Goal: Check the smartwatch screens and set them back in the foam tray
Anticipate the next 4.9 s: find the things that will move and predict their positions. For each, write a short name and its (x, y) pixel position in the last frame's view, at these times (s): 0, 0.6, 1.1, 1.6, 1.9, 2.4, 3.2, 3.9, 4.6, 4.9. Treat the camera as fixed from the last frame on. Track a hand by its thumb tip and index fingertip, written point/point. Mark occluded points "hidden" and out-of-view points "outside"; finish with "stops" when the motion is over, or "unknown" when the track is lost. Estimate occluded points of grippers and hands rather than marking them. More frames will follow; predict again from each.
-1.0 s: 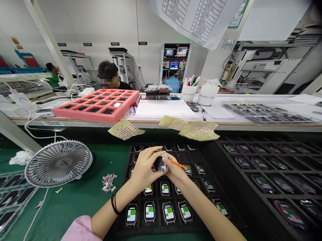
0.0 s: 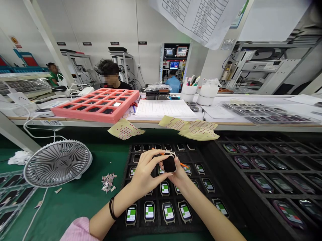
orange stick tool: (179, 163) (179, 163) (178, 162) (177, 163) (175, 162) (176, 162) (175, 157) (174, 154) (177, 149) (171, 153)
silver smartwatch: (163, 163) (163, 162) (163, 161) (164, 161) (161, 163) (147, 152) (160, 158) stops
left hand: (169, 171)/(169, 159) (168, 170)/(169, 158) (167, 170)/(166, 160) (168, 169)/(168, 164) (166, 170)/(169, 160) (151, 158)/(146, 147) (161, 160)/(164, 155) (160, 162)/(162, 157) (152, 162)/(155, 155) (138, 162)/(139, 160)

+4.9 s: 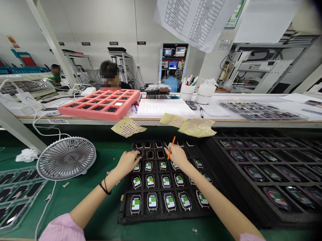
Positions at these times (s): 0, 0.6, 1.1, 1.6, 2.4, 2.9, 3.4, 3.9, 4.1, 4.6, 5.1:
orange stick tool: (171, 148) (152, 161) (157, 155) (179, 143) (178, 143) (178, 143) (180, 143) (176, 145) stops
silver smartwatch: (137, 167) (138, 167) (139, 164) (159, 146) (157, 148) (157, 148) (155, 148) stops
silver smartwatch: (149, 166) (148, 167) (149, 158) (169, 142) (168, 146) (168, 146) (170, 148) (165, 147) stops
left hand: (140, 157)/(141, 156) (142, 172)/(138, 164) (143, 170)/(140, 161) (161, 148)/(158, 142) (161, 148)/(158, 145) (158, 146)/(158, 145) (156, 158)/(157, 142) (158, 150)/(156, 141) (158, 149)/(156, 141) stops
right hand: (165, 150)/(166, 152) (148, 161)/(146, 160) (151, 152)/(147, 153) (169, 144)/(167, 137) (170, 143)/(166, 140) (169, 144)/(166, 140) (172, 144)/(166, 141) (166, 150)/(164, 142) (166, 150)/(163, 142) (166, 148)/(164, 141) (166, 147)/(165, 141)

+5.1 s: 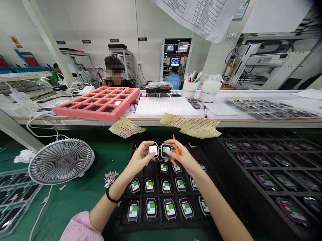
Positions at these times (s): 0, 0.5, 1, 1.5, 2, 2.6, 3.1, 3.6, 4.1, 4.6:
left hand: (156, 151)/(155, 144) (156, 150)/(156, 149) (156, 149)/(158, 150) (157, 153)/(158, 144) (156, 150)/(156, 150) (158, 153)/(157, 146) (159, 155)/(156, 145) (155, 148)/(154, 150) (155, 147)/(154, 148) (155, 148)/(155, 147)
right hand: (165, 151)/(165, 144) (166, 149)/(165, 145) (167, 148)/(165, 145) (169, 146)/(165, 143) (165, 155)/(164, 144) (167, 146)/(166, 145) (165, 158)/(164, 145) (166, 149)/(164, 145) (165, 153)/(164, 145) (167, 149)/(166, 144)

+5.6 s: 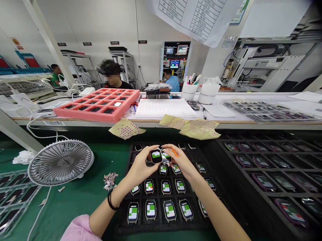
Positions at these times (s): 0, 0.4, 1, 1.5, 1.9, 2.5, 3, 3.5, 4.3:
orange stick tool: (174, 152) (171, 156) (173, 159) (172, 159) (201, 160) (203, 174) (204, 181) (199, 181) (177, 157)
silver smartwatch: (156, 156) (157, 161) (159, 164) (159, 165) (158, 163) (158, 165) (159, 165) (159, 165) (155, 160)
silver smartwatch: (166, 156) (164, 160) (165, 163) (164, 163) (163, 161) (163, 162) (163, 163) (164, 163) (161, 160)
left hand: (158, 161)/(160, 147) (157, 165)/(163, 153) (160, 166)/(166, 154) (163, 168)/(167, 156) (160, 167)/(163, 152) (160, 167)/(164, 153) (161, 167)/(165, 153) (160, 168)/(165, 153) (165, 167)/(161, 149)
right hand: (164, 149)/(162, 148) (161, 154)/(157, 149) (163, 166)/(158, 155) (159, 170)/(157, 155) (202, 149)/(179, 154) (197, 163)/(177, 172) (196, 166)/(177, 177) (191, 167)/(173, 177) (162, 159)/(176, 160)

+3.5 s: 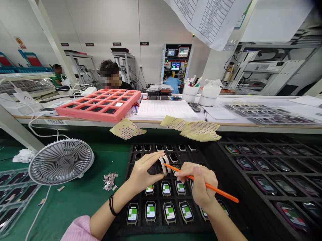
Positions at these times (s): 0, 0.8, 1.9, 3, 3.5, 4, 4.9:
orange stick tool: (201, 183) (179, 159) (179, 157) (202, 154) (185, 165) (178, 167) (177, 147)
silver smartwatch: (160, 166) (156, 161) (156, 159) (186, 157) (185, 157) (185, 158) hidden
silver smartwatch: (166, 164) (162, 161) (161, 159) (199, 156) stops
silver smartwatch: (164, 171) (164, 171) (164, 171) (164, 171) (164, 171) (165, 170) (152, 151)
silver smartwatch: (177, 171) (177, 171) (177, 171) (177, 171) (177, 171) (176, 171) (167, 149)
left hand: (161, 169)/(167, 155) (166, 168)/(162, 150) (163, 165)/(162, 152) (188, 162)/(187, 155) (169, 162)/(167, 160) (163, 178)/(167, 168) (156, 153)/(154, 145)
right hand: (193, 169)/(175, 178) (164, 160)/(178, 161) (168, 156)/(179, 161) (193, 149)/(200, 155) (180, 161)/(181, 165) (174, 164)/(171, 167) (167, 152)/(166, 145)

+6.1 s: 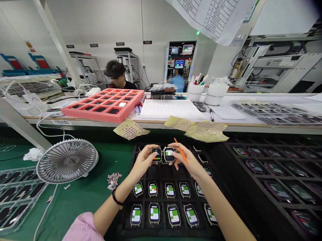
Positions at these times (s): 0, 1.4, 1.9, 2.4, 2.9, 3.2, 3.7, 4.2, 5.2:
left hand: (158, 151)/(159, 148) (156, 150)/(156, 145) (155, 149)/(157, 146) (160, 156)/(158, 148) (158, 150)/(158, 153) (159, 151)/(159, 150) (157, 150)/(159, 151) (159, 156)/(158, 146) (161, 157)/(158, 148)
right hand: (171, 152)/(168, 147) (169, 157)/(168, 146) (170, 154)/(169, 145) (169, 159)/(168, 145) (170, 151)/(167, 148) (170, 153)/(167, 146) (170, 150)/(167, 148) (169, 160)/(167, 147) (170, 157)/(169, 147)

